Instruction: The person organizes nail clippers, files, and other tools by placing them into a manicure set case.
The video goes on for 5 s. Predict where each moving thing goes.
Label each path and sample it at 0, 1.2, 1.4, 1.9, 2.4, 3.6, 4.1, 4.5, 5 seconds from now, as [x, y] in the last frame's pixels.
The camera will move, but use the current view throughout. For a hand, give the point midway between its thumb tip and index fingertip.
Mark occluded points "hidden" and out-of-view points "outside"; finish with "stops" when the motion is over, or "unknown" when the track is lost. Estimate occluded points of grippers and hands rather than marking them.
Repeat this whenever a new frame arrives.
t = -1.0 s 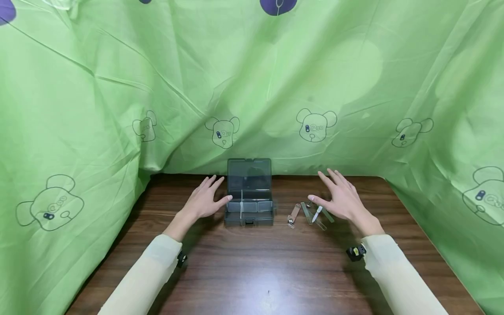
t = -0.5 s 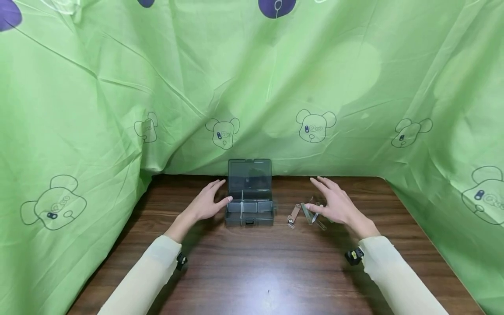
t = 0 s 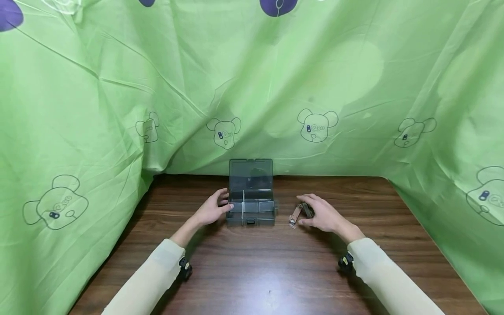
pink nail clipper: [295, 215] [289, 217] [289, 214] [283, 205] [256, 208] [258, 217] stops
right hand: [297, 210] [295, 223] [296, 220] [288, 212] [261, 212] [292, 216] [313, 216] [321, 212] [319, 216]

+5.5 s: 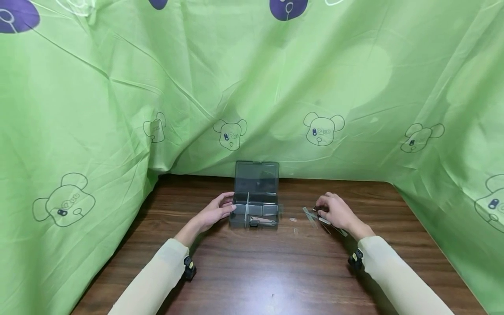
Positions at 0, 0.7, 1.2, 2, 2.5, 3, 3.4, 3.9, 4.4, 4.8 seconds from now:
silver nail clipper: [315, 209] [311, 210] [280, 202] [257, 212] [264, 223] stops
right hand: [318, 211] [315, 211] [282, 206] [257, 216] [275, 211] [304, 211] [314, 216] [309, 220] stops

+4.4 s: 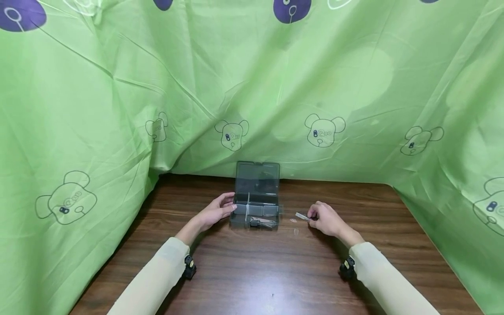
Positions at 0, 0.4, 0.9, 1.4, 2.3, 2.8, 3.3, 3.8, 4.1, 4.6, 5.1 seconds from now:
glass nail file: hidden hidden [309, 213] [278, 201] [260, 203] [267, 210] stops
right hand: [310, 222] [310, 221] [307, 213] [280, 202] [258, 202] [279, 201] [300, 214] [303, 221] stops

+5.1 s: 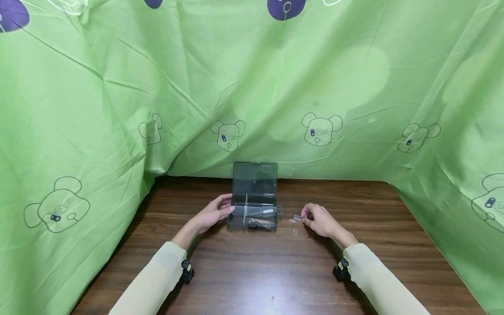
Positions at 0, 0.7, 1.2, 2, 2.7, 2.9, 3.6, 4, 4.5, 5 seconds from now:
glass nail file: [300, 218] [292, 209] [271, 196] [258, 200] [262, 213] stops
right hand: [304, 220] [294, 209] [274, 199] [258, 201] [262, 206] [271, 207] [302, 209] [315, 217] [320, 224] [320, 225]

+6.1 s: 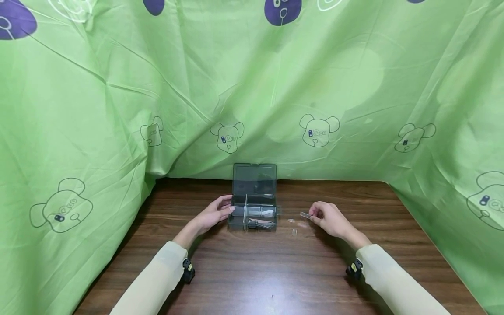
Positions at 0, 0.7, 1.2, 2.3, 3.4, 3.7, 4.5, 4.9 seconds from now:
glass nail file: [307, 216] [285, 205] [274, 199] [259, 200] [261, 213] stops
right hand: [311, 219] [289, 207] [278, 201] [260, 201] [284, 206] [299, 209] [323, 216] [325, 216]

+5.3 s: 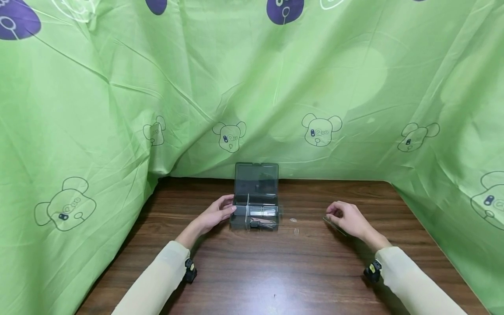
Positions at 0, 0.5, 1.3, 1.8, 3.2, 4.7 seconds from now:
glass nail file: [334, 226] [332, 223] [330, 221] [329, 221] [271, 198] [263, 211]
right hand: [328, 216] [329, 220] [331, 223] [331, 224] [271, 200] [274, 198]

